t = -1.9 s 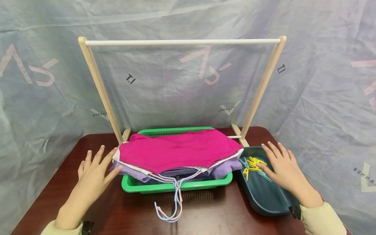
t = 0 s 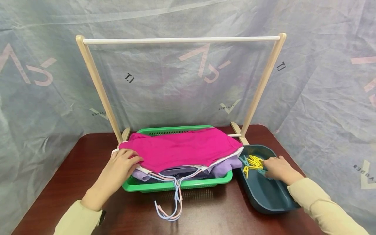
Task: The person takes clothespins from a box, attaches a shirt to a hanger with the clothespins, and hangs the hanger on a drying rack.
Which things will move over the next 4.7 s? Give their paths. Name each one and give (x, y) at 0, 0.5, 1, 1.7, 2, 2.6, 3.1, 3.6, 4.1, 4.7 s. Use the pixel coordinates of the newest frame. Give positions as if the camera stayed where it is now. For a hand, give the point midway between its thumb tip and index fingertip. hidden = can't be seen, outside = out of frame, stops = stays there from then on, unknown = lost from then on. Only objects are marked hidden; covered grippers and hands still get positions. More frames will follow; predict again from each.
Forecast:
magenta T-shirt on blue hanger: (177, 150) (178, 149) (178, 148) (178, 146) (178, 144) (178, 141) stops
light blue clothespin: (264, 174) (262, 173) (262, 172) (261, 171) (260, 166) (260, 156) (255, 146) (242, 136) (231, 133) (224, 136)
left hand: (141, 164) (142, 164) (142, 162) (140, 156) (140, 154) (140, 148) (140, 144) (141, 140) stops
right hand: (265, 174) (265, 176) (266, 177) (264, 170) (263, 165) (263, 157) (256, 146) (245, 136) (236, 132) (228, 135)

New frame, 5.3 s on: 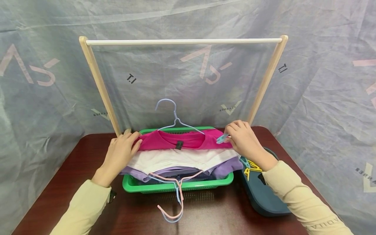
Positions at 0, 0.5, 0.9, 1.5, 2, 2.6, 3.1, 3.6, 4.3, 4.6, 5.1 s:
left hand: (141, 140) (142, 140) (142, 141) (142, 141) (140, 141) (132, 143) (128, 143) stops
right hand: (226, 137) (228, 135) (225, 134) (226, 133) (224, 134) (232, 134) (250, 140) (259, 155) (256, 165) (253, 166) (254, 170)

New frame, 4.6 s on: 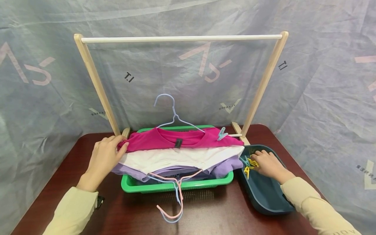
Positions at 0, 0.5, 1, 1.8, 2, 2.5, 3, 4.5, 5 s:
yellow clothespin: (252, 161) (252, 158) (251, 158) (251, 159) (252, 159) (254, 151) (249, 137) (204, 128) (182, 136)
right hand: (253, 165) (254, 168) (255, 169) (255, 162) (256, 160) (255, 150) (250, 138) (205, 127) (183, 135)

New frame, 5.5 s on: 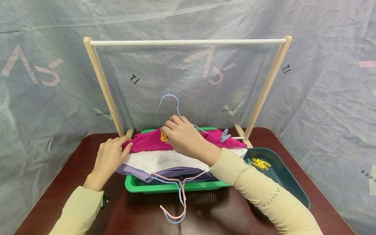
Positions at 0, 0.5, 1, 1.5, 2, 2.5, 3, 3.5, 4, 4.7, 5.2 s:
yellow clothespin: (164, 136) (153, 131) hidden hidden hidden hidden hidden (150, 131) stops
right hand: (165, 135) (155, 128) (151, 126) (148, 126) (146, 127) (147, 131) (149, 131) (163, 129) (192, 124) (228, 127) (233, 138)

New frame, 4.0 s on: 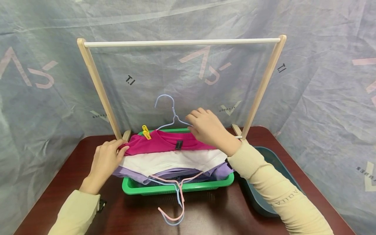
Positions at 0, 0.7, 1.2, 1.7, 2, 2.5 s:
light blue clothespin: (222, 136) (222, 136) (222, 136) (222, 136) (223, 135) (226, 127)
yellow clothespin: (146, 133) (146, 133) (146, 133) (146, 133) (147, 130) (148, 122)
left hand: (127, 145) (127, 145) (127, 145) (127, 145) (127, 143) (128, 136)
right hand: (188, 124) (225, 127) (230, 138) (229, 143) (230, 142) (233, 134)

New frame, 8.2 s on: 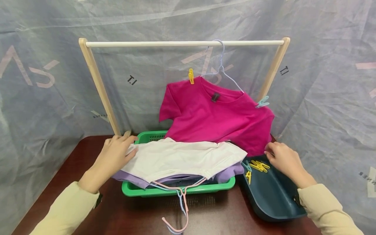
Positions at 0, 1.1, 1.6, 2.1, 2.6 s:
left hand: (138, 145) (131, 172) (132, 173) (133, 172) (133, 167)
right hand: (267, 153) (251, 171) (249, 175) (250, 181) (250, 181)

